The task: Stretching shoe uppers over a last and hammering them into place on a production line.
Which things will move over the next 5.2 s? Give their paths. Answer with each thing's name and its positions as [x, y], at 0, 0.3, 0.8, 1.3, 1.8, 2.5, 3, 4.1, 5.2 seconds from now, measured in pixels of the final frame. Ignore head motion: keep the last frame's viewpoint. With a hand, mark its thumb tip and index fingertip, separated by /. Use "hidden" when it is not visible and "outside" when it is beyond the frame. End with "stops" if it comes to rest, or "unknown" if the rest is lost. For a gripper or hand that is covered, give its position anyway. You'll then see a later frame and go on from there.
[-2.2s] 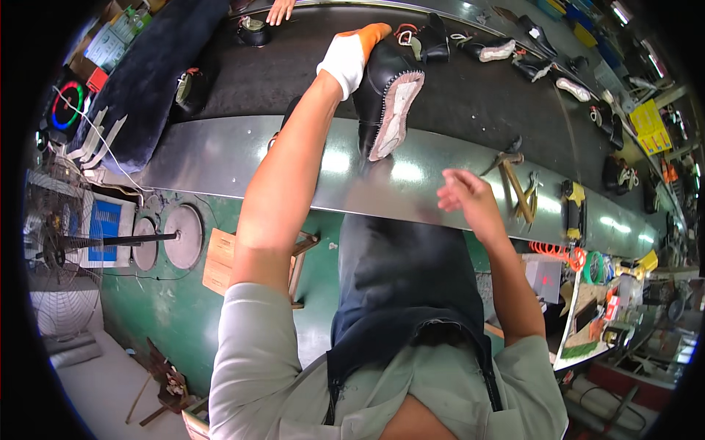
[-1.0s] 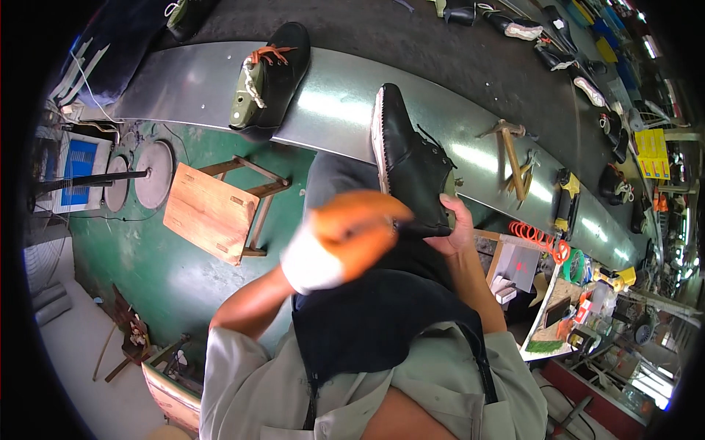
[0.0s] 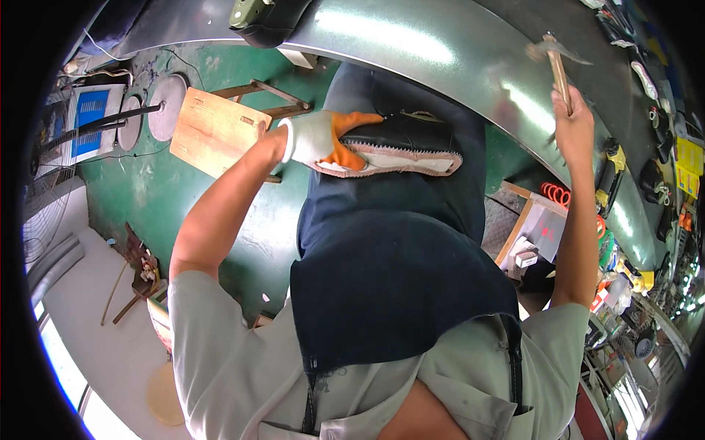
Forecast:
black shoe with dark laces on a green last: [394, 145] [396, 142] [382, 146] [390, 145] [393, 142] [395, 143] [399, 147] outside outside
black shoe with orange laces on a green last: [267, 18] [267, 18] [267, 18] [267, 18] [267, 18] [267, 18] [267, 18] [267, 18] [416, 65]
hammer with wooden handle: [560, 75] [510, 82] [425, 127] [457, 103] [432, 190] [458, 115] [536, 85] [538, 99] [529, 82]
left hand: [363, 167]/[375, 121] [363, 157]/[380, 120] [355, 158]/[376, 124] [360, 162]/[384, 119] [364, 162]/[383, 117] [363, 167]/[377, 121] [370, 172]/[380, 120] [262, 49]/[215, 30] [290, 61]/[351, 59]
right hand: [550, 97]/[550, 89] [483, 127]/[474, 124] [435, 150]/[449, 148] [440, 154]/[452, 154] [440, 197]/[449, 188] [465, 140]/[474, 149] [531, 107]/[543, 105] outside [526, 103]/[534, 93]

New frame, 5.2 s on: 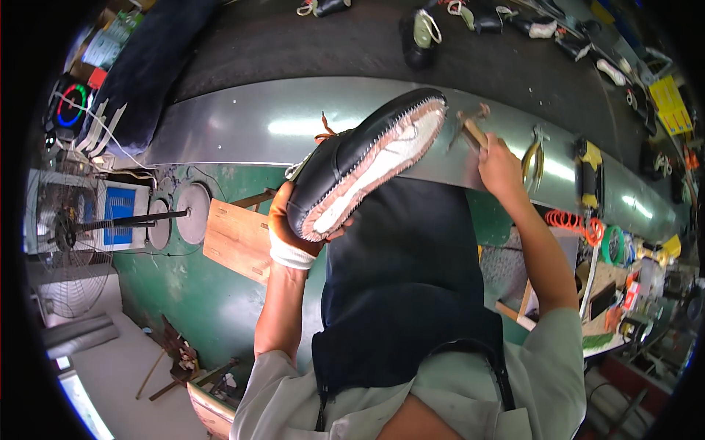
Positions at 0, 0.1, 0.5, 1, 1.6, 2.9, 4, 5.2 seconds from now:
black shoe with orange laces on a green last: [366, 165] [378, 189] [389, 228] [391, 234] [383, 229] [390, 218] [366, 230] [378, 195]
hammer with wooden handle: [476, 132] [485, 130] [450, 222] [452, 213] [385, 125] [474, 202] [499, 149] [424, 100]
left hand: [281, 182]/[324, 170] [291, 197]/[336, 192] [333, 212]/[358, 222] [379, 253]/[382, 198] [381, 243]/[385, 192] [363, 234]/[378, 188] [342, 242]/[370, 191] [383, 198]/[378, 196]
right hand: [483, 150]/[488, 137] [485, 145]/[489, 140] [460, 245]/[461, 242] [461, 228]/[459, 225] [405, 185]/[418, 186] [468, 218]/[471, 216] [495, 172]/[491, 183] [431, 97]/[445, 118]

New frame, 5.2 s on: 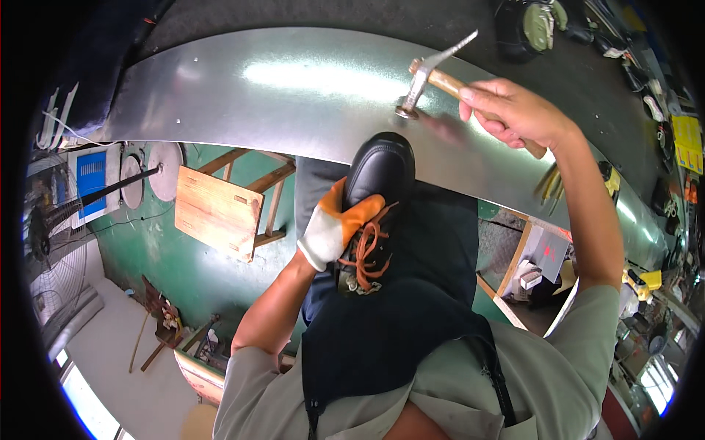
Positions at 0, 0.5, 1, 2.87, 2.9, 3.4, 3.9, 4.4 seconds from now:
black shoe with orange laces on a green last: [374, 207] [380, 193] [374, 214] [600, 69] [598, 67] [585, 57] [582, 58] [591, 58]
hammer with wooden handle: [454, 87] [449, 91] [477, 141] [493, 163] stops
left hand: [379, 200]/[371, 187] [372, 206]/[363, 188] [361, 200]/[362, 185] [353, 112]/[340, 85] [369, 104]/[354, 76] outside outside outside
right hand: [466, 88]/[476, 116] [456, 95]/[474, 124] [479, 151]/[475, 176] [603, 90]/[594, 84] [595, 86]/[593, 81] [575, 66]/[585, 80] [577, 71]/[587, 84] [584, 77]/[603, 78]

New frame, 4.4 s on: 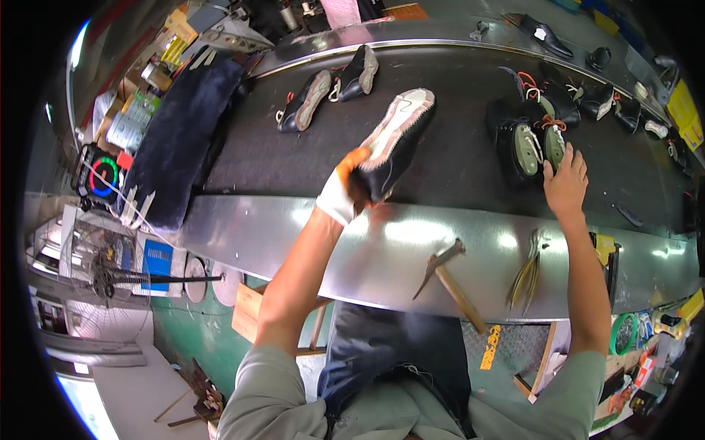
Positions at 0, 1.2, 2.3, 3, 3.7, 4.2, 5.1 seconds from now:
black shoe with orange laces on a green last: [549, 136] [535, 279] stops
black shoe with orange laces on a green last: [394, 143] [373, 359] [380, 353] [366, 344] [371, 343] [383, 360] [382, 357]
hammer with wooden handle: [454, 286] [394, 341] [500, 361] [429, 366] [424, 285] [447, 275] [447, 275]
lasting pliers with yellow handles: [527, 272] [527, 272] [527, 272] [527, 272] [527, 272] [536, 251] [423, 355]
left hand: [362, 149]/[379, 146] [346, 351]/[359, 328] [378, 344]/[381, 308] [345, 347]/[356, 320] [350, 349]/[363, 308] [376, 364]/[375, 328] [381, 364]/[382, 328]
right hand: [548, 162]/[566, 149] [409, 378]/[410, 367] [487, 371]/[487, 375] [436, 350]/[414, 347] [428, 311]/[450, 305] [525, 255]/[547, 233] [426, 371]/[438, 369]

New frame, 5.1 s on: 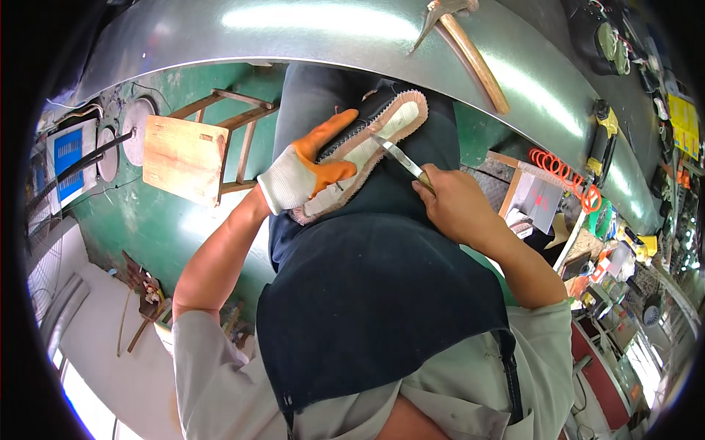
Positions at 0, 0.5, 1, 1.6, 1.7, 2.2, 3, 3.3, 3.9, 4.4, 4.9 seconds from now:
lasting pliers with yellow handles: [408, 164] [406, 167] [398, 162] [390, 162] [392, 162] [374, 163] [399, 167] [392, 164] [445, 167] [403, 158] [398, 186]
left hand: [351, 171]/[353, 115] [356, 172]/[355, 117] [357, 169]/[354, 115] [354, 168]/[353, 113] [354, 168]/[352, 113] [357, 166]/[354, 115] [344, 136]/[361, 133] [346, 129]/[353, 121] [388, 144]/[355, 118] [381, 172]/[358, 123] [339, 154]/[354, 140]
right hand: [414, 186]/[428, 187] [407, 188]/[419, 191] [394, 181]/[405, 191] [391, 181]/[406, 185] [398, 176]/[417, 175] [375, 181]/[386, 188] [405, 184]/[421, 184] [398, 185]/[416, 182] [437, 193]/[447, 190] [410, 180]/[423, 171] [409, 210]/[420, 211]

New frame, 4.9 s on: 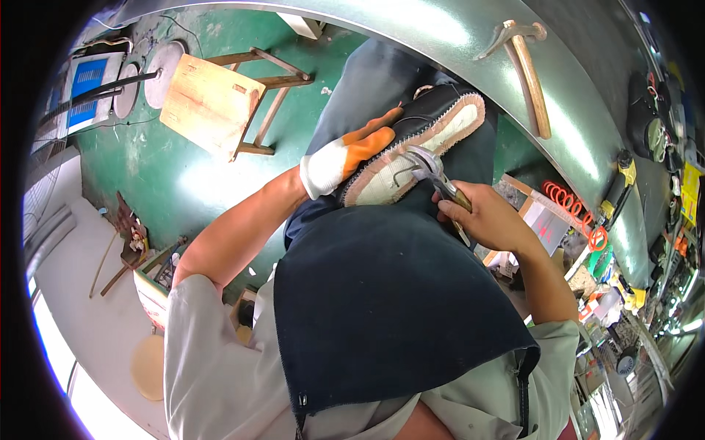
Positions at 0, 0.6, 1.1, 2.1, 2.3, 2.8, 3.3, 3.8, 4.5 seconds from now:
black shoe with orange laces on a green last: [412, 143] [408, 144] [417, 143] [424, 138] [423, 137] [400, 144] [530, 50] [407, 7] outside
lasting pliers with yellow handles: [438, 179] [435, 179] [459, 183] [420, 166] [458, 171] [497, 117] [587, 114] stops
left hand: [387, 134]/[400, 126] [393, 141]/[405, 132] [429, 153]/[407, 110] [398, 195]/[401, 115] [393, 199]/[396, 128] [364, 186]/[387, 121] [367, 114]/[435, 10] [390, 95]/outside [364, 36]/[335, 2]
right hand: [441, 205]/[450, 210] [433, 206]/[440, 204] [448, 207]/[456, 218] [433, 195]/[437, 179] [428, 199]/[437, 180] [493, 139]/[502, 147] [563, 103]/[470, 112] [458, 20]/outside [385, 35]/[421, 10]

